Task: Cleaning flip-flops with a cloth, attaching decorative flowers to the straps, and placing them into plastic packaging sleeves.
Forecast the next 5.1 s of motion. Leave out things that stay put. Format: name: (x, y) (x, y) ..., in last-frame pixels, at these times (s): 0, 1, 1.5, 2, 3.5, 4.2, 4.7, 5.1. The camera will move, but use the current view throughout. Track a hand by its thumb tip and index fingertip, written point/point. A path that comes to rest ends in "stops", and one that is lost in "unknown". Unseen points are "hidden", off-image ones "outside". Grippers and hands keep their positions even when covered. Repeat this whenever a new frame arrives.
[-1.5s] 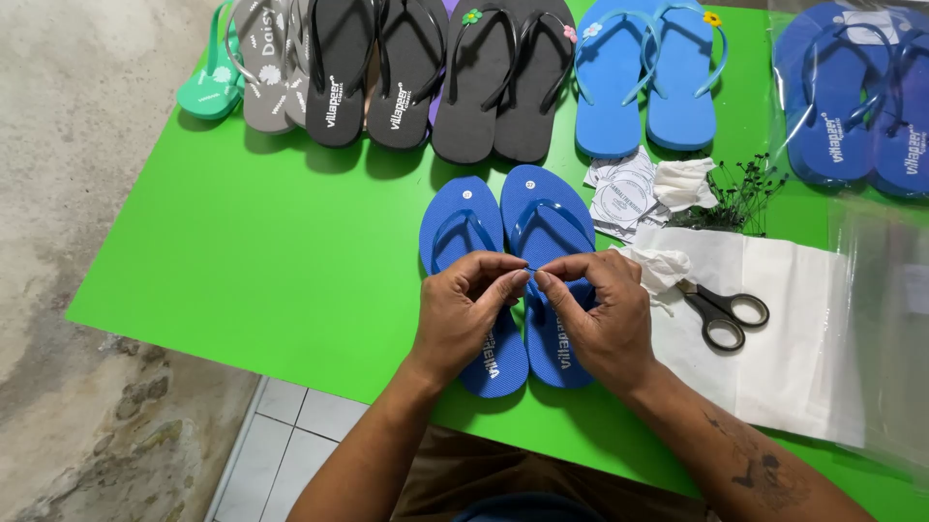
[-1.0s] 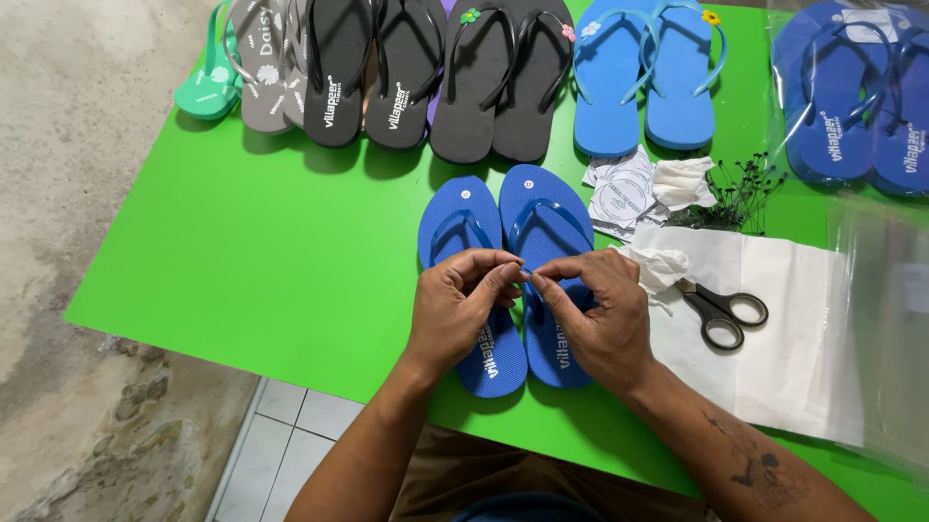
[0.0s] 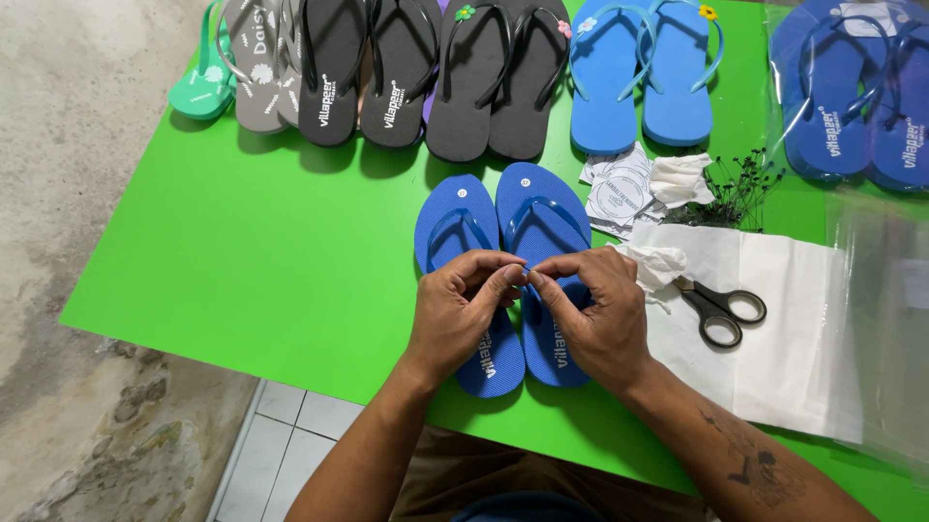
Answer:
left hand: (517, 265)/(524, 258) (521, 274)/(527, 278) (520, 273)/(526, 280) (521, 275)/(527, 281) (513, 270)/(520, 263) (515, 270)/(522, 264) (518, 271)/(525, 269) (522, 271)/(526, 277)

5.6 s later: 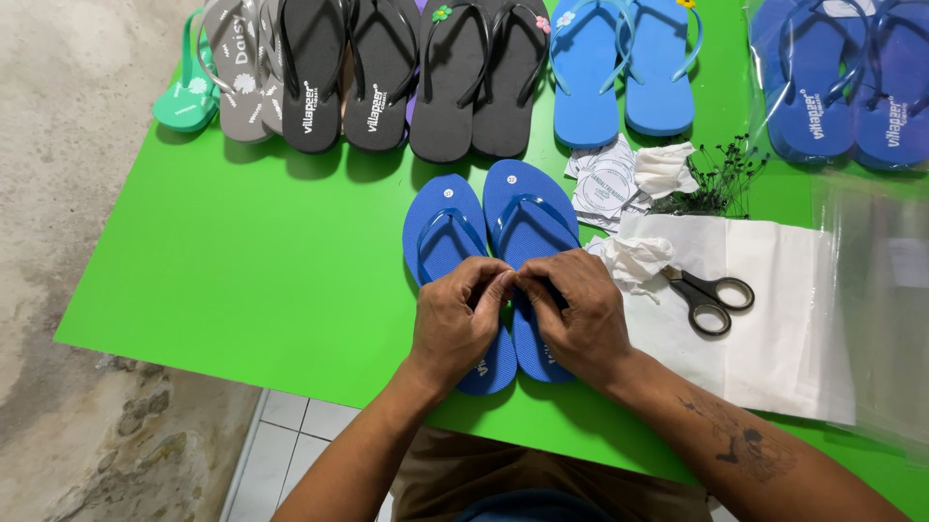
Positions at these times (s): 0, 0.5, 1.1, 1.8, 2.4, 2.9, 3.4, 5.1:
dark blue flip-flop (left foot): (451, 277) (451, 277) (440, 279) (444, 26) (449, 77) stops
dark blue flip-flop (right foot): (537, 267) (537, 267) (523, 290) (545, 86) (515, 116) stops
clear plastic sleeve with white header: (883, 312) (883, 312) (883, 312) (883, 312) (883, 312) outside outside (757, 395)
left hand: (510, 269)/(512, 277) (520, 282)/(502, 249) (473, 265)/(448, 213) outside (581, 203)/(558, 144) (626, 290)/(640, 248) (625, 294)/(641, 263) (590, 341)/(623, 341)
right hand: (520, 278)/(518, 278) (528, 282)/(531, 261) (764, 390)/(775, 380) (789, 404)/(792, 393) (781, 419)/(886, 363) (891, 384)/(901, 382) outside (863, 371)/(848, 347)

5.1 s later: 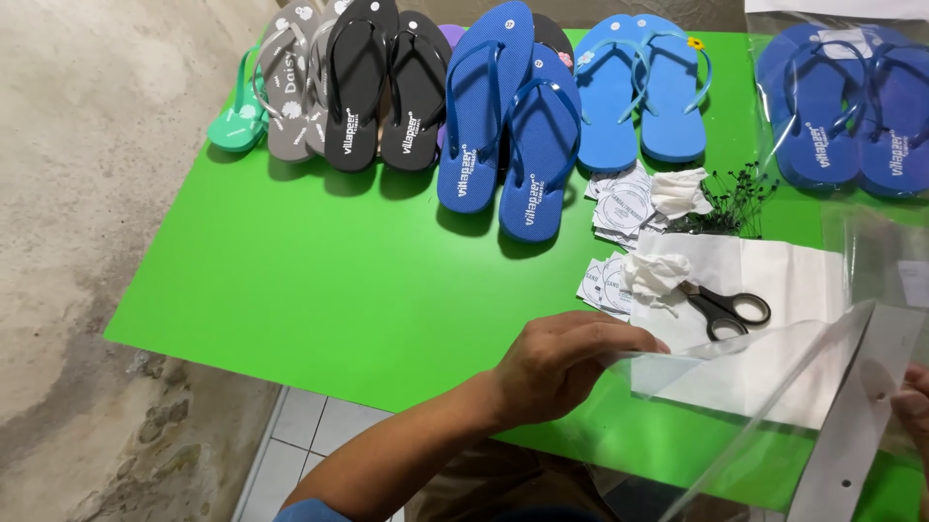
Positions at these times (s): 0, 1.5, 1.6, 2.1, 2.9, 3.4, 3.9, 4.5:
dark blue flip-flop (left foot): (480, 106) (480, 106) (480, 106) (480, 106) (483, 123) (506, 179) (590, 205) (594, 212)
dark blue flip-flop (right foot): (540, 142) (540, 142) (540, 142) (540, 142) (536, 153) (606, 188) (703, 216) (715, 230)
clear plastic sleeve with white header: (777, 421) (458, 335) (459, 334) (447, 328) stops
left hand: (616, 344)/(647, 344) (385, 284)/(338, 241) (412, 309)/(377, 258) (450, 214)/(413, 200) (492, 176)/(477, 204) (605, 291)/(560, 267) (653, 330)/(605, 296) (650, 347)/(601, 309)
right hand: (883, 399)/(867, 375) (547, 303)/(576, 285) (536, 331)/(551, 289) (533, 298)/(556, 254) (525, 195)/(556, 203) (611, 243)/(604, 243) (718, 270)/(697, 283) (799, 276)/(719, 243)

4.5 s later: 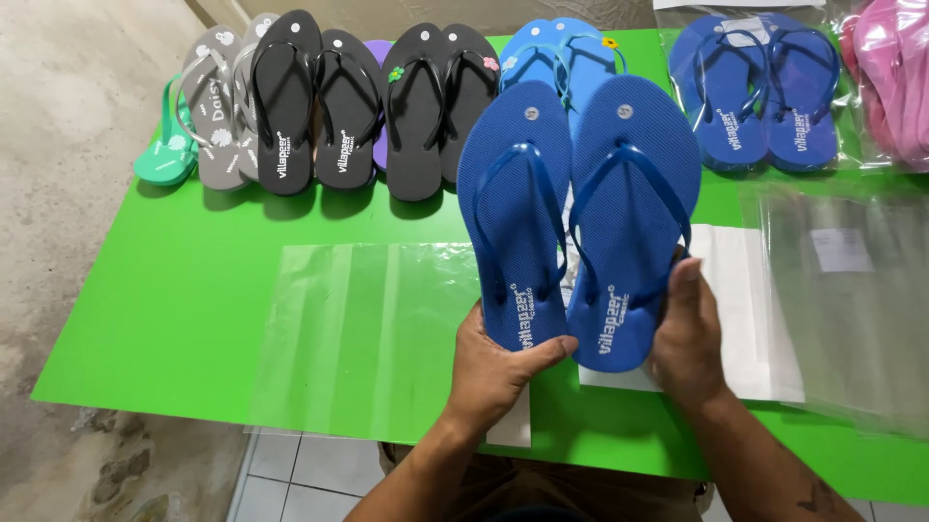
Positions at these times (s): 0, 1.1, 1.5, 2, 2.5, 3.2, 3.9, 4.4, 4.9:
dark blue flip-flop (left foot): (517, 215) (627, 204) (609, 222) (637, 206) (633, 210) (588, 229) (561, 233) (598, 216) (620, 222)
dark blue flip-flop (right foot): (629, 220) (617, 313) (609, 322) (620, 328) (613, 312) (593, 328) (609, 323) (613, 320) (622, 326)
left hand: (581, 340)/(536, 308) (490, 300)/(480, 269) (479, 279)/(478, 273) (500, 315)/(480, 291) (517, 300)/(510, 304) (483, 277)/(483, 264) (480, 274)/(483, 274) (487, 275)/(494, 264) (484, 272)/(486, 260)
right hand: (702, 258)/(636, 232) (740, 206)/(738, 213) (719, 212)/(713, 215) (761, 200)/(752, 223) (765, 204)/(752, 213) (712, 240)/(692, 236) (703, 225)/(687, 220) (724, 219)/(712, 225) (764, 222)/(739, 226)

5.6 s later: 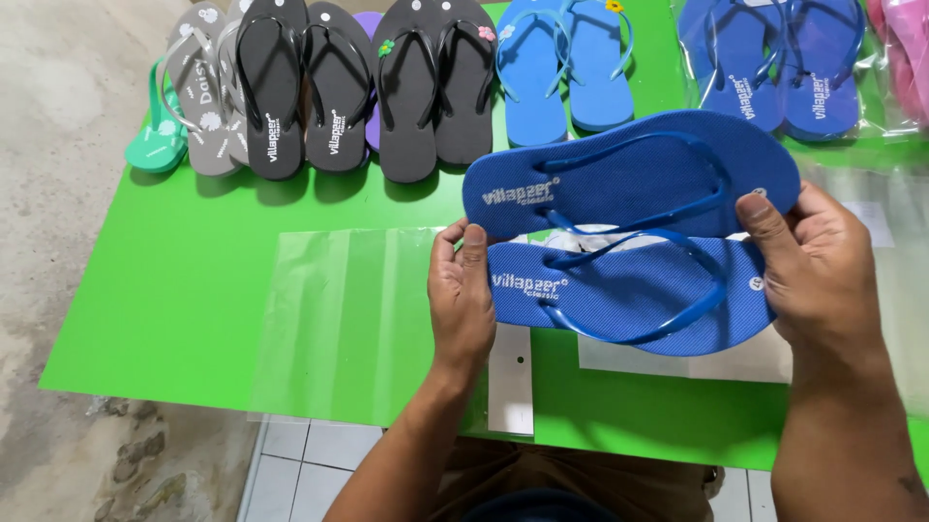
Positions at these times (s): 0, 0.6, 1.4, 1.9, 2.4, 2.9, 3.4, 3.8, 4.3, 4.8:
dark blue flip-flop (left foot): (633, 178) (709, 140) (634, 250) (650, 199) (557, 242) (558, 224) (540, 230) (551, 224) (520, 238) (507, 240)
dark blue flip-flop (right foot): (630, 294) (675, 256) (668, 339) (645, 308) (577, 339) (562, 314) (558, 324) (555, 313) (530, 324) (531, 329)
clear plastic sleeve with white header: (395, 328) (391, 331) (378, 317) (412, 307) (415, 313) (408, 262) (399, 270) (412, 265) (394, 277) (421, 278)
left hand: (471, 235)/(479, 221) (521, 335)/(495, 279) (474, 300)/(460, 250) (502, 294)/(506, 227) (527, 275)/(522, 205) (502, 321)/(477, 240) (508, 332)/(490, 265) (511, 334)/(487, 269) (502, 296)/(472, 222) (535, 314)/(516, 246)
right hand: (747, 194)/(737, 181) (830, 168)/(823, 145) (733, 233)/(716, 230) (742, 206)/(748, 195) (667, 236)/(640, 275) (667, 230)/(634, 260) (643, 245)/(613, 269) (638, 252)/(625, 247) (612, 267)/(586, 256) (602, 268)/(585, 280)

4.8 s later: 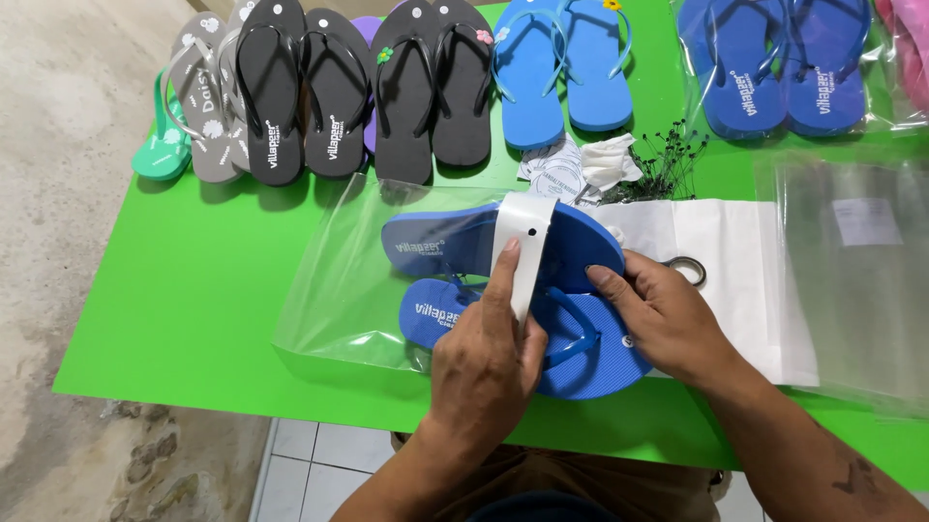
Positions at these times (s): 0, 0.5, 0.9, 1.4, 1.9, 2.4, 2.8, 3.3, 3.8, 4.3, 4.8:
dark blue flip-flop (left foot): (501, 244) (493, 234) (481, 234) (469, 231) (465, 235) (439, 243) (433, 244) (404, 254) (398, 252) (396, 266) (400, 262)
dark blue flip-flop (right foot): (525, 332) (510, 315) (491, 316) (479, 314) (475, 317) (445, 324) (442, 319) (419, 322) (412, 318) (408, 334) (397, 329)
clear plastic sleeve with white header: (414, 283) (415, 268) (419, 274) (408, 270) (403, 273) (432, 294) (423, 293) (421, 294) (398, 296) (401, 306) (410, 304)
left hand: (527, 318)/(505, 251) (498, 374)/(467, 324) (546, 373)/(493, 305) (540, 332)/(530, 265) (502, 324)/(489, 255) (558, 339)/(585, 267) (440, 278)/(381, 225) (328, 254)/(286, 235) (568, 358)/(511, 254) (544, 314)/(531, 253) (536, 337)/(487, 268)
right hand: (595, 270)/(579, 283) (589, 272)/(567, 267) (549, 320)/(537, 271) (544, 316)/(528, 264) (538, 324)/(527, 279) (520, 311)/(553, 318) (526, 281)/(542, 251) (501, 300)/(493, 270) (525, 305)/(523, 282) (526, 309)/(529, 317) (497, 300)/(505, 299)

